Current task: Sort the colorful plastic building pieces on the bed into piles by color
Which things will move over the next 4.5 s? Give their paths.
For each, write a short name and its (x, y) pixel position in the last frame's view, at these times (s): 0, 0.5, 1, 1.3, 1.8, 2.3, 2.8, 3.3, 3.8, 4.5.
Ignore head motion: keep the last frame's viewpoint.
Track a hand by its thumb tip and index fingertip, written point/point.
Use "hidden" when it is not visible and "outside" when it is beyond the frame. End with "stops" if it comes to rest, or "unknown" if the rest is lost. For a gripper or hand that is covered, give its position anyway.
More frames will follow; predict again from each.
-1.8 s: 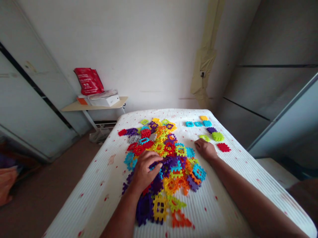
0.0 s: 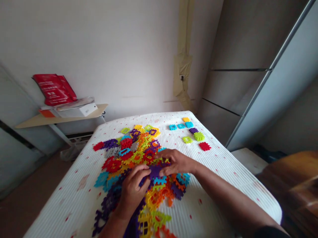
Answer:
solid purple tile: (156, 171) (156, 172) (193, 124) (192, 128) (192, 129) stops
left hand: (146, 175)/(151, 172) (148, 176)/(153, 171) (143, 173)/(146, 168) (142, 173)/(145, 168) (142, 173)/(145, 169) (141, 172)/(145, 168) (124, 168)/(129, 165) (117, 169)/(120, 167) (126, 171)/(124, 169) (129, 172)/(125, 173)
right hand: (161, 176)/(154, 160) (158, 180)/(149, 171) (196, 128)/(191, 122) (197, 131)/(191, 127) (197, 132)/(189, 129) unknown

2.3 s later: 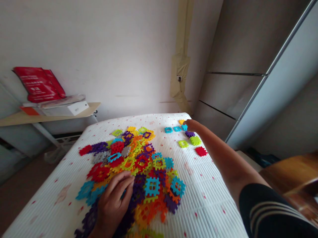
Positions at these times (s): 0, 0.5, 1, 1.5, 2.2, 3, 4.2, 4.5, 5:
solid turquoise tile: (169, 163) (169, 163) (169, 163) (169, 163) (169, 163) (169, 164) (175, 154) (176, 143) (185, 125)
left hand: (131, 184)/(135, 179) (111, 180)/(117, 175) (103, 180)/(108, 176) (114, 181)/(112, 178) (117, 182)/(113, 183) (120, 181)/(115, 184) stops

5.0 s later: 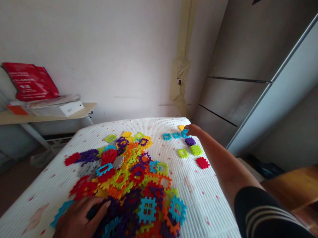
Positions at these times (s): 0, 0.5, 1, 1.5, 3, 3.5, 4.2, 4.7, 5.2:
solid red tile: hidden hidden hidden (89, 188) (89, 188) (89, 188) (94, 184) (97, 180) (115, 188)
right hand: (188, 136)/(184, 129) (187, 137)/(183, 130) (175, 145)/(169, 138) (169, 169)/(165, 170) (169, 170)/(165, 169) (170, 170)/(165, 170) (171, 169)/(166, 169) (170, 169)/(165, 170) (157, 179)/(153, 172)

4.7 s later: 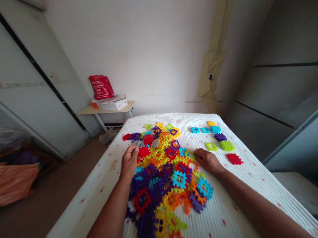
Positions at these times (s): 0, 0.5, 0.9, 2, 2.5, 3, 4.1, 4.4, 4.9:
solid red tile: (144, 151) (156, 158) (165, 165) (236, 157) (232, 157) hidden (233, 158) stops
left hand: (138, 149)/(139, 148) (153, 155)/(150, 147) (163, 164)/(158, 147) (122, 155)/(120, 154) (122, 155)/(119, 154) (121, 156)/(120, 154) (128, 158)/(130, 154) (129, 159)/(129, 153) (144, 138)/(142, 135)
right hand: (198, 156)/(193, 156) (187, 159)/(184, 153) (168, 173)/(164, 158) (240, 161)/(234, 152) (236, 162)/(230, 154) unknown

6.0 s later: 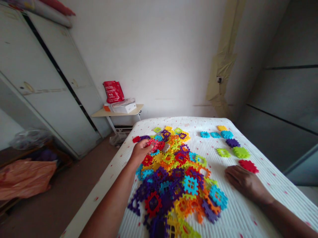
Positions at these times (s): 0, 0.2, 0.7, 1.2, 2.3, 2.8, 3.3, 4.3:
red window tile: (152, 144) (155, 154) (179, 173) (195, 190) (234, 164) (232, 162) hidden hidden
left hand: (155, 146)/(154, 144) (158, 156)/(157, 150) (173, 174)/(174, 174) (180, 184)/(187, 189) (177, 176)/(180, 172) (177, 176)/(180, 172) (172, 173)/(176, 170) (151, 162)/(153, 160)
right hand: (228, 175)/(226, 175) (225, 173)/(222, 171) (203, 168)/(200, 167) (200, 206)/(189, 184) (238, 170)/(229, 160) (229, 158)/(226, 154) (221, 154)/(221, 154) (214, 153)/(214, 153)

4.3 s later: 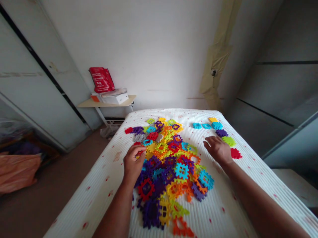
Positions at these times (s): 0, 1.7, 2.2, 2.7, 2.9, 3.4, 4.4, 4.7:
purple window tile: (170, 163) (168, 163) (164, 159) (160, 156) (174, 146) (208, 128) (208, 132) (208, 132)
left hand: (144, 152)/(146, 150) (167, 166)/(167, 169) unknown
right hand: (204, 142)/(205, 143) (195, 150)/(197, 154) (178, 157)/(176, 148) (159, 164)/(157, 149) (176, 151)/(170, 139) (213, 134)/(208, 127) (204, 133)/(200, 127) (197, 147)/(194, 143)

